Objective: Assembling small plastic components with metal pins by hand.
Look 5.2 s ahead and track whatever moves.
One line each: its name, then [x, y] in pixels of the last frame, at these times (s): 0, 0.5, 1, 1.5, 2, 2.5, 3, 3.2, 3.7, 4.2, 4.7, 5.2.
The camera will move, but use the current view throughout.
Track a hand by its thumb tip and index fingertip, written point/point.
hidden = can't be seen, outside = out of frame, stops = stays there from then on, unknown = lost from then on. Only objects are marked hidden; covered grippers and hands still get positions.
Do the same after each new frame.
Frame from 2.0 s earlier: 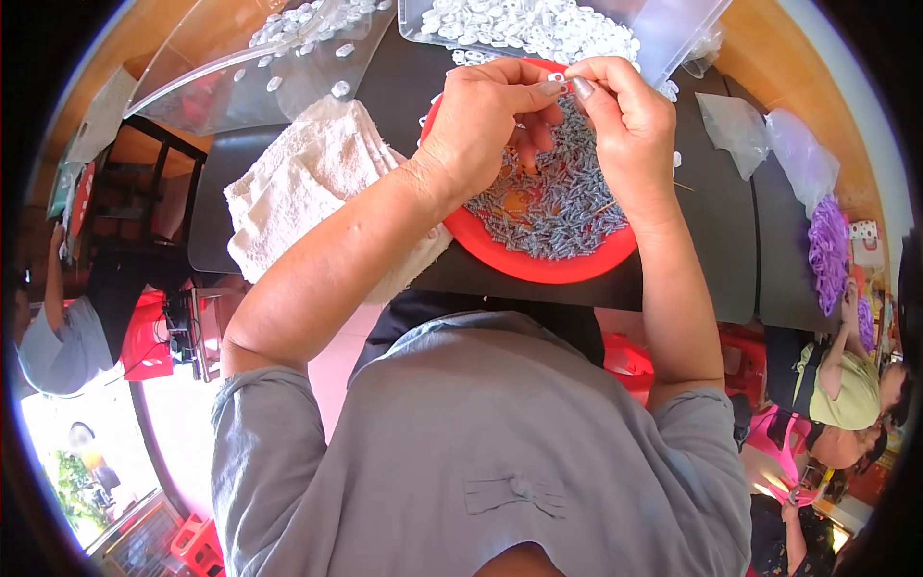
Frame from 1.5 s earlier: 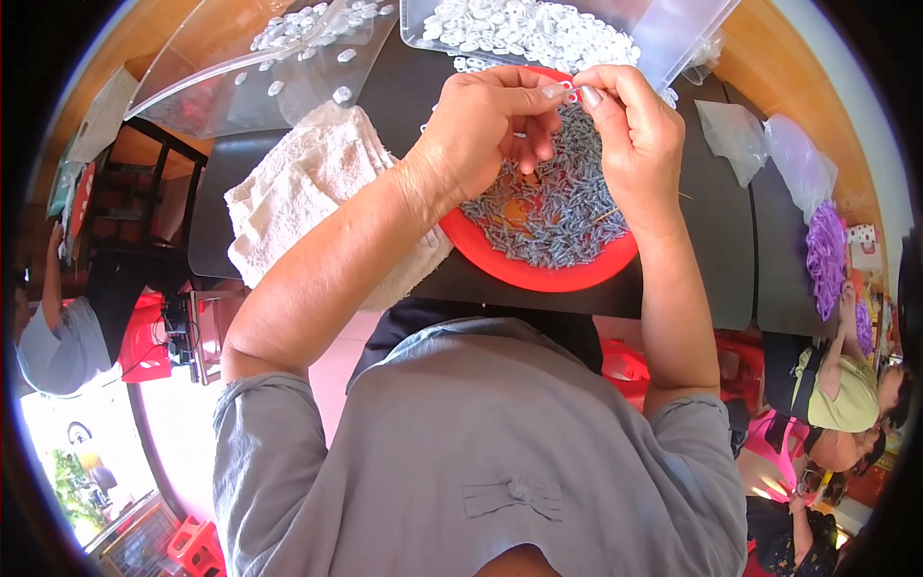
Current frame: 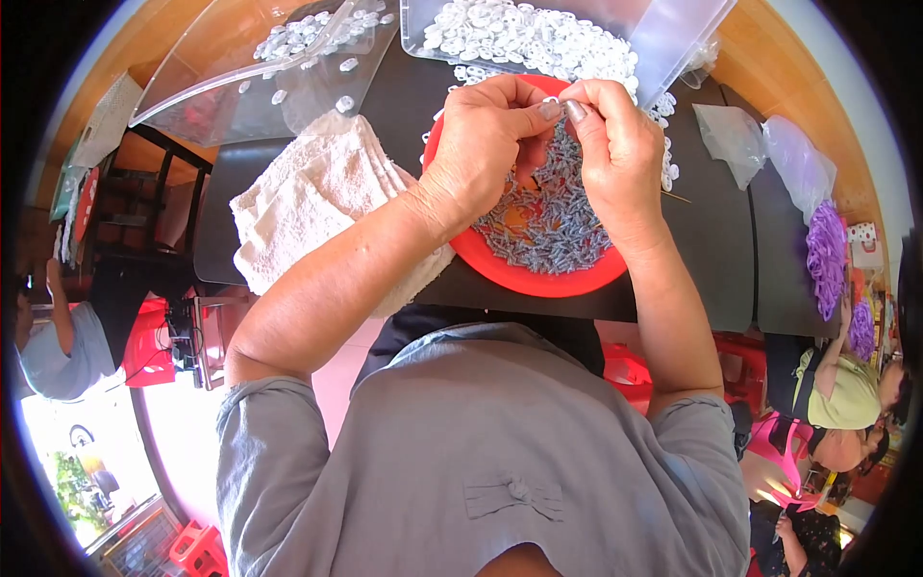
small white plastic shell: [552, 102] [551, 103] [551, 105] hidden hidden hidden hidden hidden [541, 79] [540, 80] [550, 84] [573, 109]
small white plastic cover: hidden hidden hidden hidden hidden [498, 131] [495, 123] [562, 74] [564, 83] [564, 87] [558, 84] [578, 107]
left hand: [558, 104]/[549, 118] [555, 106]/[550, 118] [547, 121]/[541, 123] [547, 115]/[545, 126] [548, 110]/[546, 123] [497, 60]/[504, 64] [500, 59]/[508, 63] [511, 60]/[518, 70] [534, 80]/[534, 86] [535, 81]/[535, 93] [546, 89]/[545, 99] [587, 125]/[581, 96]
right hand: [573, 103]/[570, 97] [579, 109]/[574, 101] [576, 121]/[567, 111] [608, 60]/[600, 54] [579, 59]/[575, 55] [526, 130]/[512, 117] [496, 123]/[494, 118] [570, 71]/[558, 77] [575, 76]/[560, 84] [570, 80]/[559, 86] [571, 81]/[557, 87] [593, 91]/[577, 109]

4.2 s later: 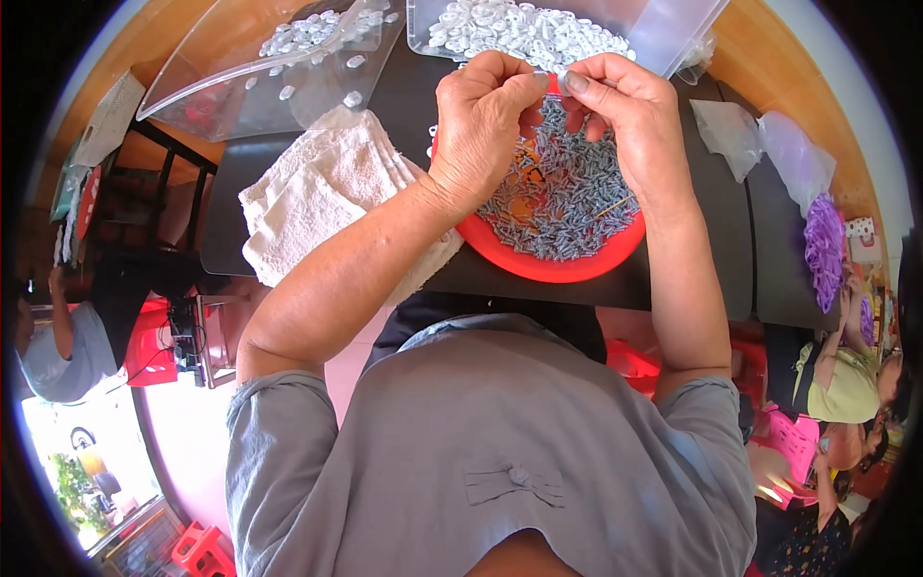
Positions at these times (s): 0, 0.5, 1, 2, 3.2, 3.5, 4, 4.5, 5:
small white plastic shell: [542, 76] [553, 79] [574, 104] [569, 105] [566, 116] [565, 122] [569, 111] [561, 118] [568, 107]
small white plastic cover: [565, 82] [560, 79] [579, 101] [571, 104] [568, 114] [567, 121] [570, 110] [562, 117] [570, 106]
left hand: [539, 77]/[538, 89] [548, 84]/[548, 94] [589, 119]/[581, 91] [576, 122]/[575, 95] [584, 138]/[570, 106] [581, 140]/[565, 117] [589, 131]/[570, 110] [579, 138]/[566, 117] [585, 130]/[571, 102]
right hand: [571, 76]/[561, 82] [572, 77]/[559, 83] [593, 87]/[579, 103] [586, 98]/[576, 112] [581, 100]/[571, 124] [581, 108]/[571, 130] [584, 97]/[569, 115] [576, 103]/[564, 124] [588, 89]/[569, 106]

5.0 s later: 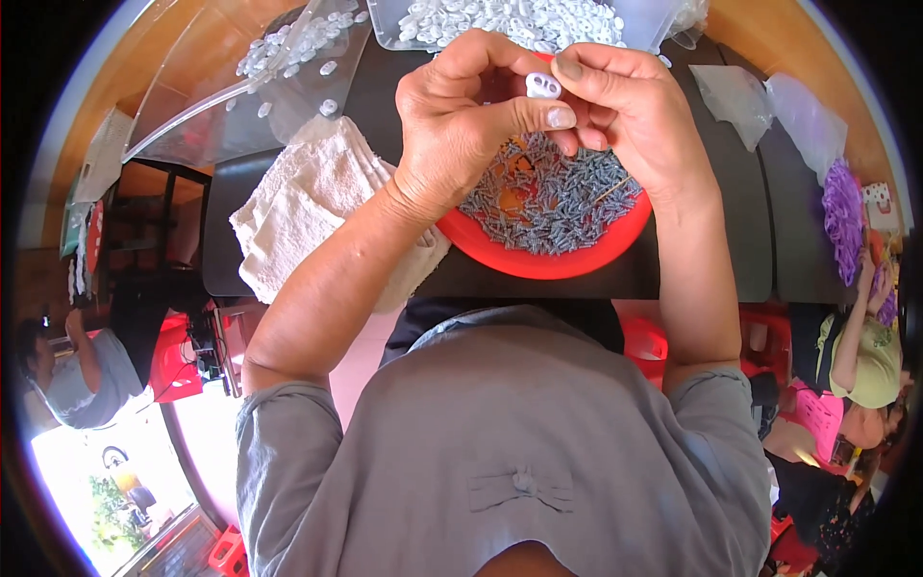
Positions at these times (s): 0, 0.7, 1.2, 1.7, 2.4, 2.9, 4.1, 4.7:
small white plastic shell: [542, 87] [548, 93] [555, 92] [556, 92] [558, 92] [560, 100] hidden hidden
small white plastic cover: [544, 85] [550, 91] [557, 91] [558, 91] [560, 90] [561, 98] hidden hidden
left hand: [564, 110]/[543, 81] [562, 111]/[553, 92] [564, 113]/[548, 87] [564, 119]/[554, 86] [569, 122]/[559, 85] [568, 127]/[553, 95] [430, 5]/outside [479, 45]/[473, 28]
right hand: [562, 64]/[545, 84] [564, 75]/[556, 97] [572, 69]/[549, 83] [575, 76]/[566, 97] [578, 77]/[566, 95] [577, 82]/[573, 105] [554, 121]/[551, 89] [567, 116]/[562, 106]

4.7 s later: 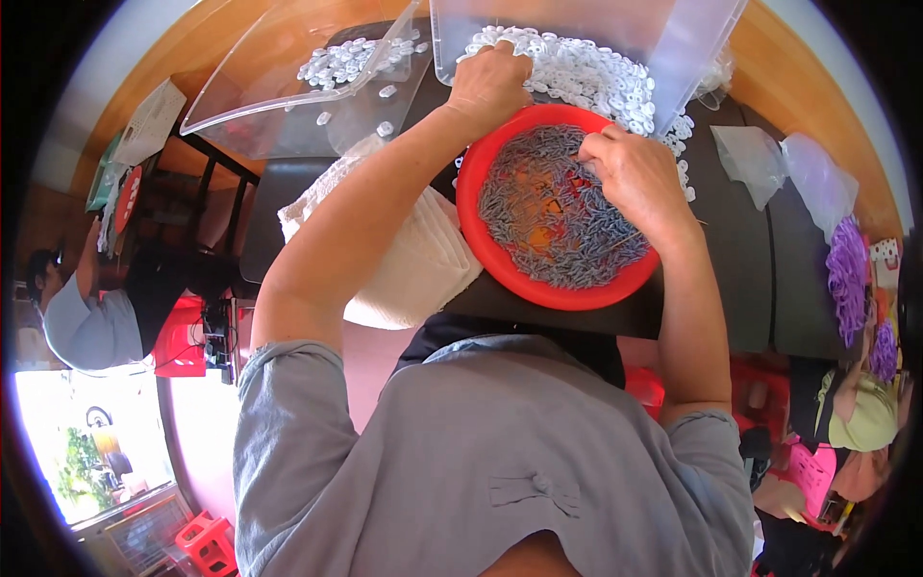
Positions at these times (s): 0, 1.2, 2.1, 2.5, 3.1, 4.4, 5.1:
left hand: [525, 92]/[521, 74] [538, 84]/[534, 81] [577, 145]/[572, 123] [564, 113]/[570, 120] [567, 135]/[570, 143] stops
right hand: [596, 167]/[592, 158] [581, 169]/[582, 165] [590, 131]/[577, 139] [580, 124]/[570, 130] [615, 197]/[619, 190] [586, 133]/[580, 124] [582, 137]/[581, 129]

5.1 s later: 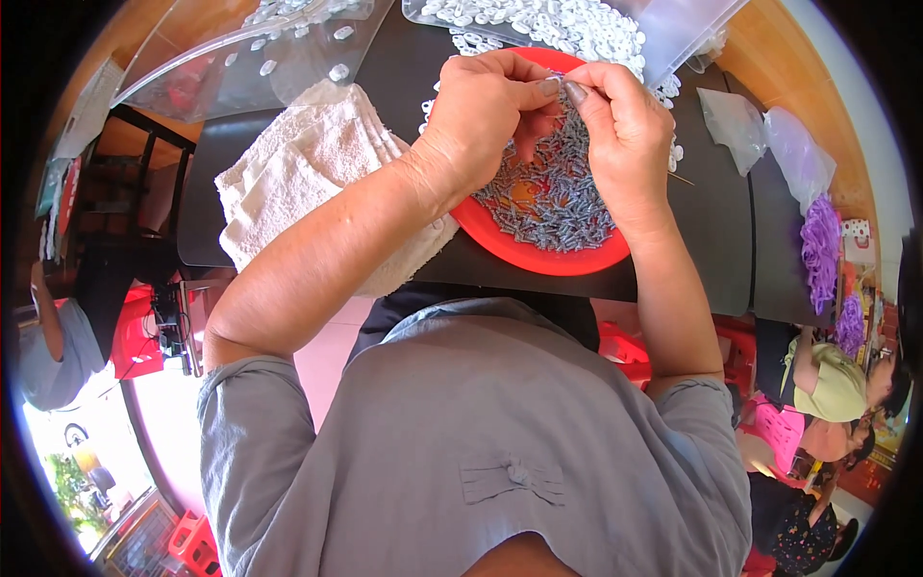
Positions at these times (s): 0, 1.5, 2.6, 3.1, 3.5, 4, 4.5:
small white plastic shell: [560, 82] [552, 94] [530, 56] [530, 47] [530, 39] [543, 56] [564, 61]
small white plastic cover: hidden hidden hidden [489, 99] [571, 51] [566, 59] [572, 59]
left hand: [554, 85]/[553, 93] [556, 91]/[552, 100] [535, 58]/[531, 66] [494, 38]/[504, 38] [519, 41]/[524, 45] [538, 56]/[541, 69] [566, 69]/[560, 70]
right hand: [575, 84]/[575, 76] [615, 107]/[613, 97] [580, 36]/[584, 28] [500, 96]/[488, 86] [574, 52]/[565, 50] [579, 55]/[569, 52] [587, 57]/[573, 56]

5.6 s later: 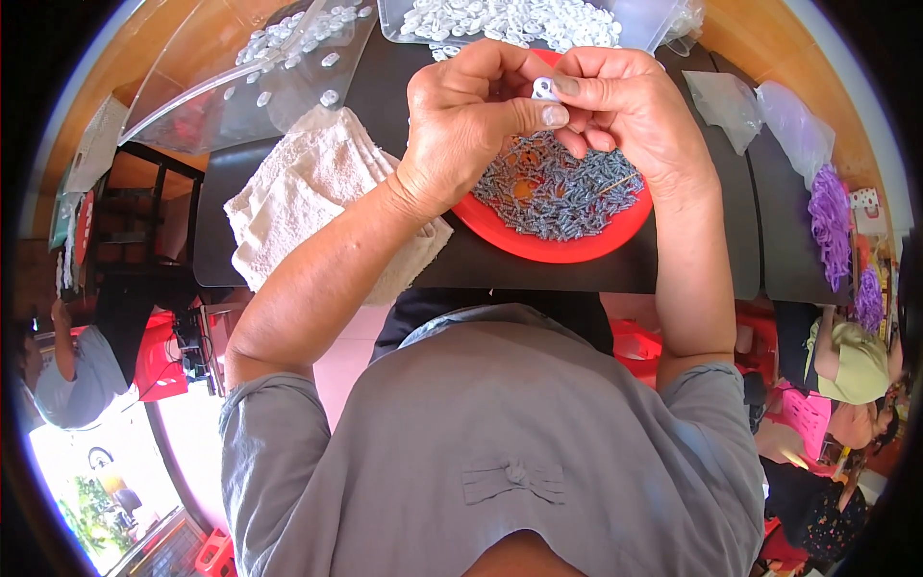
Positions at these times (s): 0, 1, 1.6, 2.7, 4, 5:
small white plastic shell: [544, 89] [532, 82] [468, 15] hidden hidden hidden
small white plastic cover: [545, 88] [534, 81] [469, 14] hidden hidden hidden
left hand: [560, 110]/[550, 79] [552, 106]/[539, 79] [472, 23]/[453, 1] [420, 98]/[412, 88] [488, 62]/[496, 78] [467, 44]/[482, 54]
right hand: [558, 75]/[554, 98] [551, 71]/[531, 87] [560, 95]/[567, 90] [565, 111]/[566, 102] [558, 64]/[545, 59] [494, 51]/[495, 44]

